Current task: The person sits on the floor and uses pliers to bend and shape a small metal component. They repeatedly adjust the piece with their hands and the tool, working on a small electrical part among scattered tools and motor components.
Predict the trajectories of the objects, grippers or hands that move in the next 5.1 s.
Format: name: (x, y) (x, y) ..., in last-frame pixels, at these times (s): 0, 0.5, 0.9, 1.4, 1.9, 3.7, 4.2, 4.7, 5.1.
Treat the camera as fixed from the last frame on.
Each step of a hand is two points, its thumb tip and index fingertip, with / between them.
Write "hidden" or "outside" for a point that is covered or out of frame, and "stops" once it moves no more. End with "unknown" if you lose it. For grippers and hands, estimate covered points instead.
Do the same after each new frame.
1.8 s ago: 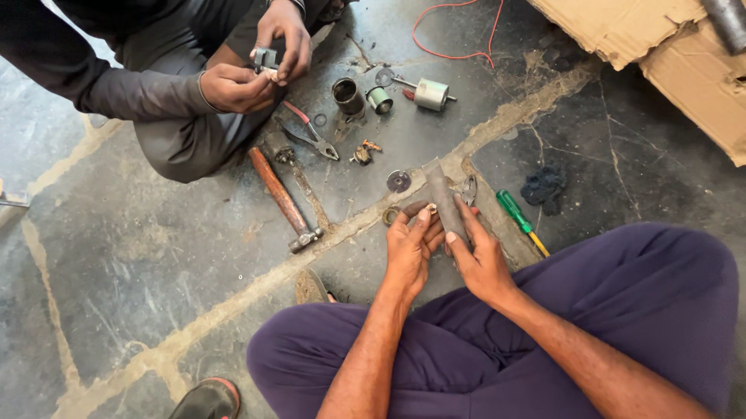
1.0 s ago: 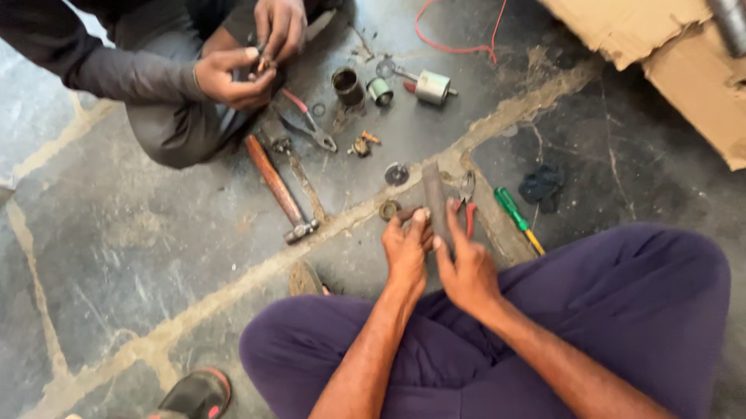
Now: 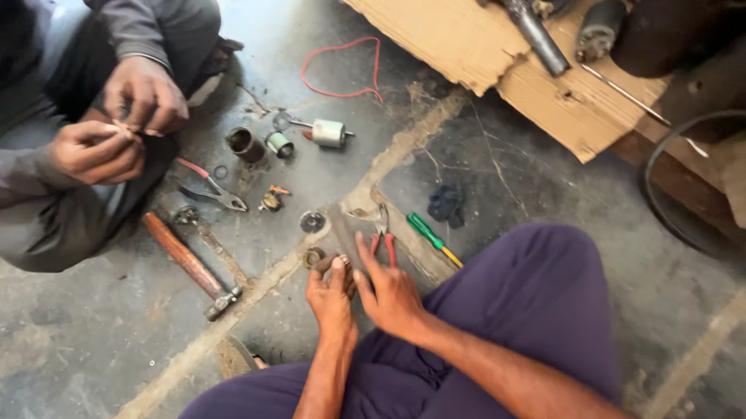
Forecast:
small copper contact piece: (343, 261) (323, 265) (336, 265) (320, 270) (333, 264) (317, 253) (330, 253) (336, 254) (338, 251)
wide flat metal file: (349, 242) (339, 270) (340, 250) (329, 268) (337, 251) (370, 292) stops
left hand: (332, 260)/(330, 257) (327, 268)/(322, 264) (328, 257)/(333, 253) (333, 252)/(341, 249) (328, 270)/(335, 268) (306, 254)/(311, 253) (314, 254)/(326, 251) (322, 249)/(334, 239) (324, 258)/(336, 241)
right hand: (357, 280)/(361, 237) (360, 302)/(358, 255) (359, 299)/(359, 256) (357, 298)/(355, 262) (359, 304)/(359, 258) unknown

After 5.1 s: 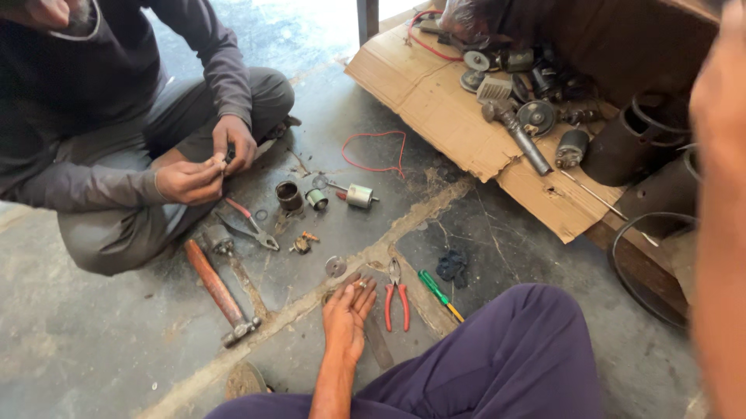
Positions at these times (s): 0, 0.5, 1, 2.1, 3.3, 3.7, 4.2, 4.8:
thin dark steel blade: hidden (383, 275) (371, 285) (364, 297) hidden (362, 303) (362, 302) (365, 295)
right hand: (544, 156)/(540, 156) (402, 298)/(405, 272) (387, 318)/(381, 286) (381, 318)/(373, 289) stops

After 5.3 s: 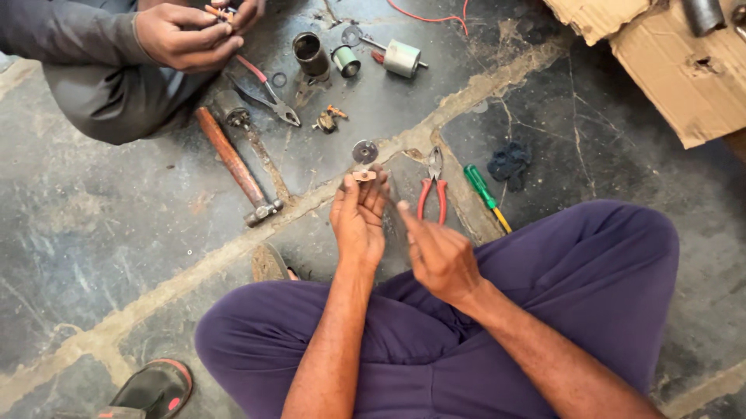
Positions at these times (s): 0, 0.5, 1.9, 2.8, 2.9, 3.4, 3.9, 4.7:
small copper contact piece: (365, 176) (390, 177) (402, 186) (414, 195) (417, 192) (393, 184) stops
thin dark steel blade: (396, 198) (418, 204) (414, 187) (427, 180) (429, 176) (405, 200) (447, 179) (431, 181)
left hand: (351, 180)/(364, 177) (389, 186)/(386, 175) (406, 196)/(401, 181) (410, 199)/(406, 185) (413, 199)/(409, 185) (400, 193)/(395, 180) (393, 187)/(388, 173) (391, 188)/(384, 177)
right hand: (417, 238)/(405, 204) (410, 219)/(418, 183) (416, 215)/(424, 174) (420, 215)/(432, 173) (421, 213)/(436, 172) (410, 228)/(423, 183) (455, 182)/(449, 174) (438, 193)/(435, 188)

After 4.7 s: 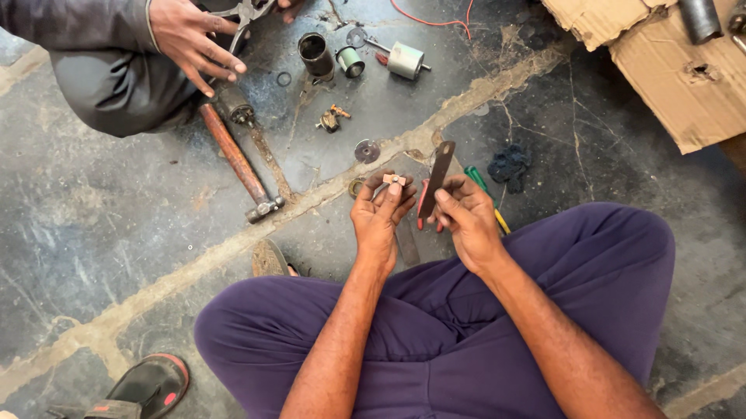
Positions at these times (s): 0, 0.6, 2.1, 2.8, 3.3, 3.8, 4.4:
small copper contact piece: (394, 180) (400, 182) (414, 191) (405, 193) (404, 188) (403, 193) (403, 187)
thin dark steel blade: (436, 180) (434, 205) (432, 190) (428, 205) stops
left hand: (395, 186)/(389, 175) (403, 188)/(395, 176) (414, 197)/(404, 186) (414, 199)/(402, 187) (411, 198)/(400, 187) (408, 197)/(397, 186) (406, 195)/(395, 182)
right hand: (442, 193)/(439, 188) (433, 199)/(440, 173) (429, 204)/(434, 177) (428, 207)/(436, 180) (426, 212)/(433, 187) stops

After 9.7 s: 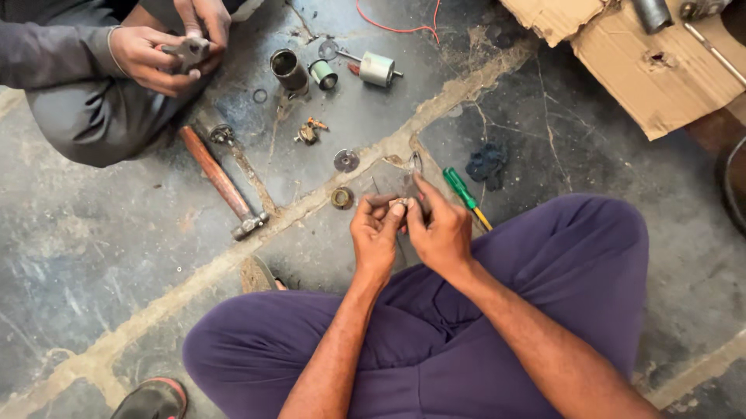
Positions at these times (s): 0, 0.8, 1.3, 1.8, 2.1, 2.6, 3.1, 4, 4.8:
small copper contact piece: (399, 203) (396, 207) (392, 198) (396, 199) (394, 194) (392, 201) (386, 205) (384, 202) (382, 198)
thin dark steel blade: (414, 194) (416, 205) (411, 202) (414, 198) (411, 193) (412, 202) (408, 215) (405, 216) (410, 202)
left hand: (396, 210)/(391, 202) (393, 208)/(390, 199) (392, 205)/(393, 190) (394, 207)/(392, 193) (394, 208)/(389, 195) (392, 207)/(390, 194) (391, 208)/(388, 196) (390, 208)/(388, 198) (382, 204)/(378, 191)

